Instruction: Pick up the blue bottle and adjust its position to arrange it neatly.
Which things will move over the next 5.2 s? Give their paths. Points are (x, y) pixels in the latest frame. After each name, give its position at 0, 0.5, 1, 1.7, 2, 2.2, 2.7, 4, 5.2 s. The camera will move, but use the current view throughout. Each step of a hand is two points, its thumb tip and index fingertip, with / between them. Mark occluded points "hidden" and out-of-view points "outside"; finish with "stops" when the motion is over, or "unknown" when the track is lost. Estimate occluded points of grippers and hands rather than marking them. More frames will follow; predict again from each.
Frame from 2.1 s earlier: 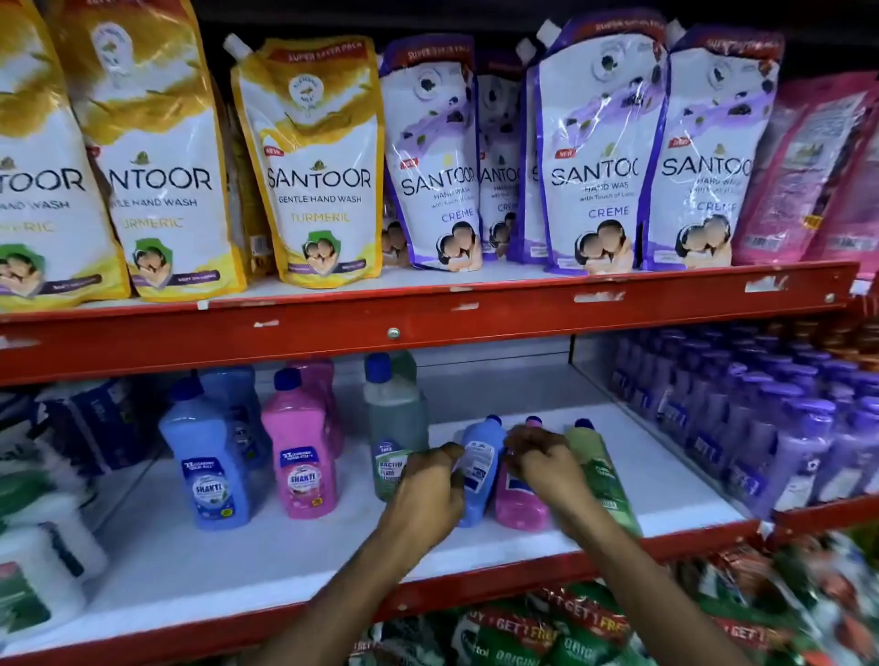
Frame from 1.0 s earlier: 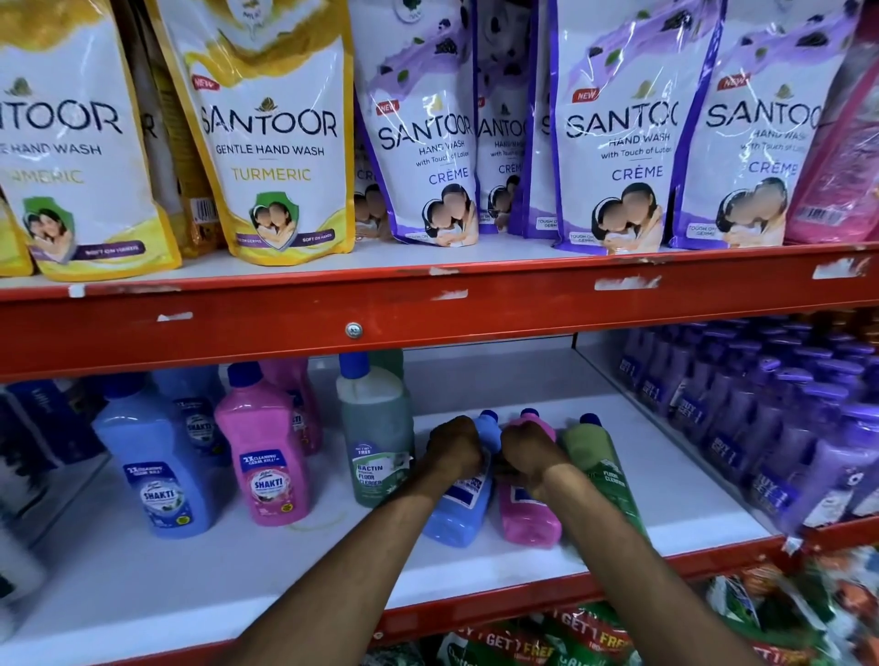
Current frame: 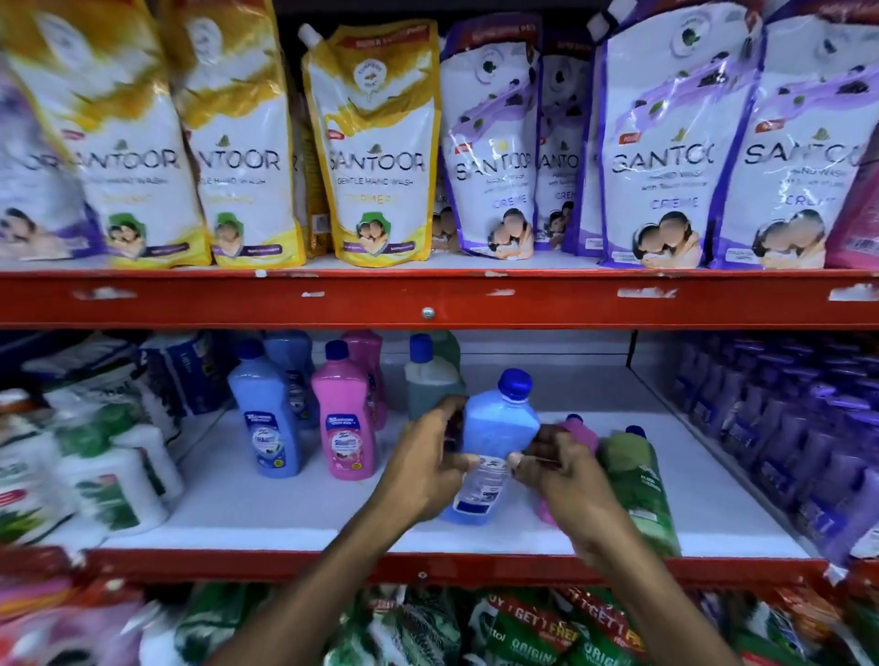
blue Shakti cleaner bottle: (489, 448) (239, 453) (217, 459) (225, 460) (225, 460) (219, 462) (228, 458) (238, 463) (215, 467)
left hand: (472, 458)/(486, 412) (226, 463)/(229, 410) (209, 458)/(216, 409) (196, 479)/(212, 436) (201, 488)/(208, 460) (192, 487)/(201, 475) (211, 482)/(224, 445) (217, 519)/(217, 485) (178, 525)/(182, 490)
right hand: (510, 459)/(510, 440) (261, 472)/(273, 432) (243, 471)/(244, 435) (252, 487)/(265, 466) (241, 510)/(252, 464) (237, 503)/(219, 454) (218, 504)/(241, 457) (251, 516)/(264, 483) (303, 518)/(320, 458)

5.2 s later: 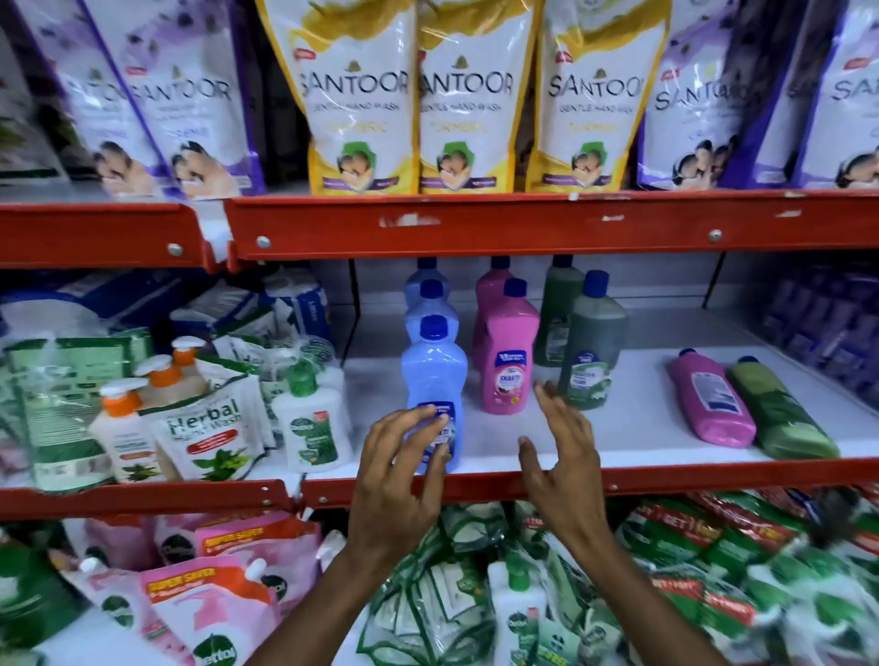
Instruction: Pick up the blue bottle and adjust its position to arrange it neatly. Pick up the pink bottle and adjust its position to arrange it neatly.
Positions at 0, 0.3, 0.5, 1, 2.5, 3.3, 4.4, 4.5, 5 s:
pink Shakti cleaner bottle: (711, 398) (711, 398) (711, 398) (715, 397) (529, 382) stops
left hand: (439, 446)/(439, 414) (604, 447)/(609, 395) (681, 414)/(674, 381) (707, 384)/(697, 403) (513, 407)/(511, 372) (527, 403)/(513, 388) (503, 408)/(511, 398) (508, 405)/(505, 390) (518, 415)/(499, 381)
right hand: (524, 440)/(538, 385) (681, 429)/(704, 381) (757, 415)/(751, 402) (744, 393)/(732, 388) (551, 400)/(545, 376) (555, 399)/(547, 378) (546, 424)/(539, 387) (545, 424)/(534, 386) (549, 424)/(543, 384)

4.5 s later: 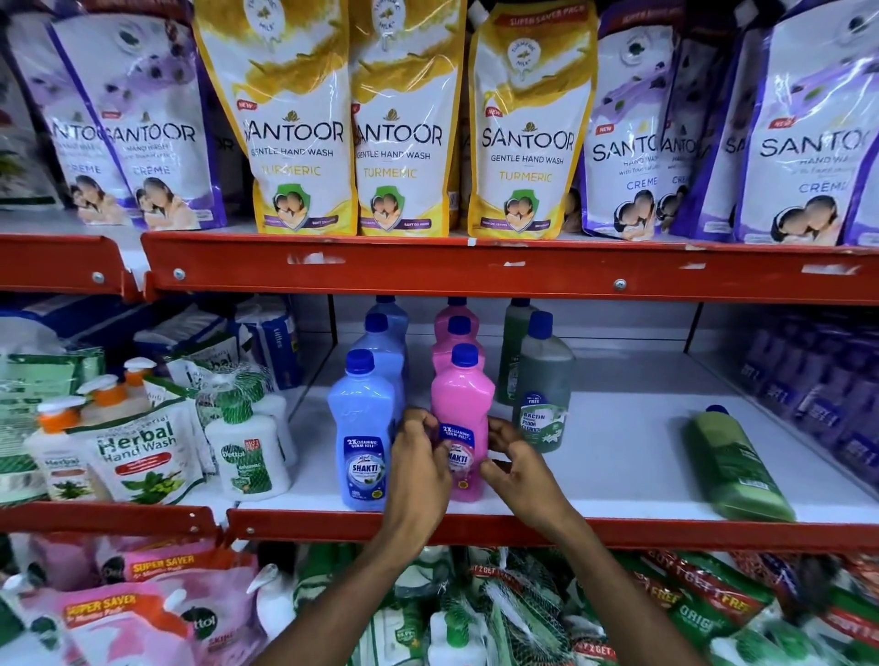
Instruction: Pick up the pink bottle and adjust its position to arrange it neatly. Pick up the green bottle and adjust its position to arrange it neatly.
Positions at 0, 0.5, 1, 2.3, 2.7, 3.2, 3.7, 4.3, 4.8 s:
green floor cleaner bottle: (736, 464) (736, 464) (736, 464) (736, 464) (736, 464) (728, 464) (693, 433) (553, 420) (555, 426)
left hand: (441, 443)/(436, 428) (450, 454)/(436, 418) (444, 464)/(436, 423) (444, 477)/(446, 462) (610, 453)/(623, 434) (733, 449)/(714, 459) (694, 442)/(680, 419) (551, 455)/(527, 428) (547, 463)/(524, 421)
right hand: (480, 465)/(473, 426) (485, 466)/(484, 423) (483, 475)/(481, 445) (537, 473)/(536, 442) (729, 472)/(721, 441) (765, 471)/(782, 485) (727, 465)/(718, 438) (587, 462)/(587, 419) (586, 468)/(599, 439)

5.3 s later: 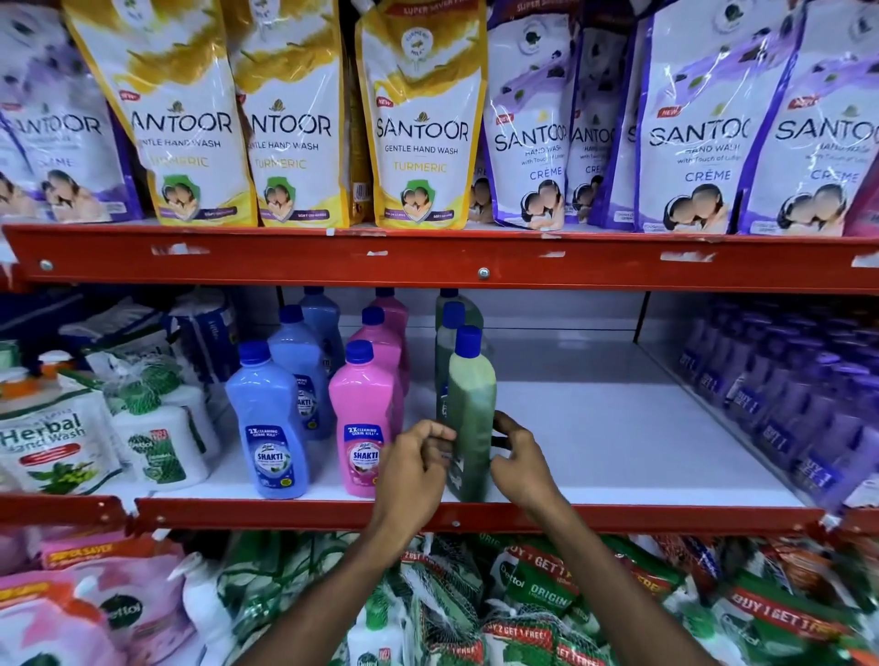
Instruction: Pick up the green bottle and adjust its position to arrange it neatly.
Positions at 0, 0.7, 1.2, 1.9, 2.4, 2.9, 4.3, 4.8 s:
left hand: (428, 445)/(454, 438) (444, 457)/(449, 423) (467, 463)/(448, 446) (455, 477)/(447, 451) (456, 479)/(448, 451) (454, 480)/(446, 452) (359, 475)/(354, 456) (282, 487)/(279, 473)
right hand: (490, 459)/(472, 416) (499, 458)/(490, 424) (506, 452)/(490, 423) (496, 469)/(495, 446) (496, 474)/(497, 451) (494, 474)/(496, 452) (387, 480)/(391, 450) (349, 492)/(363, 464)

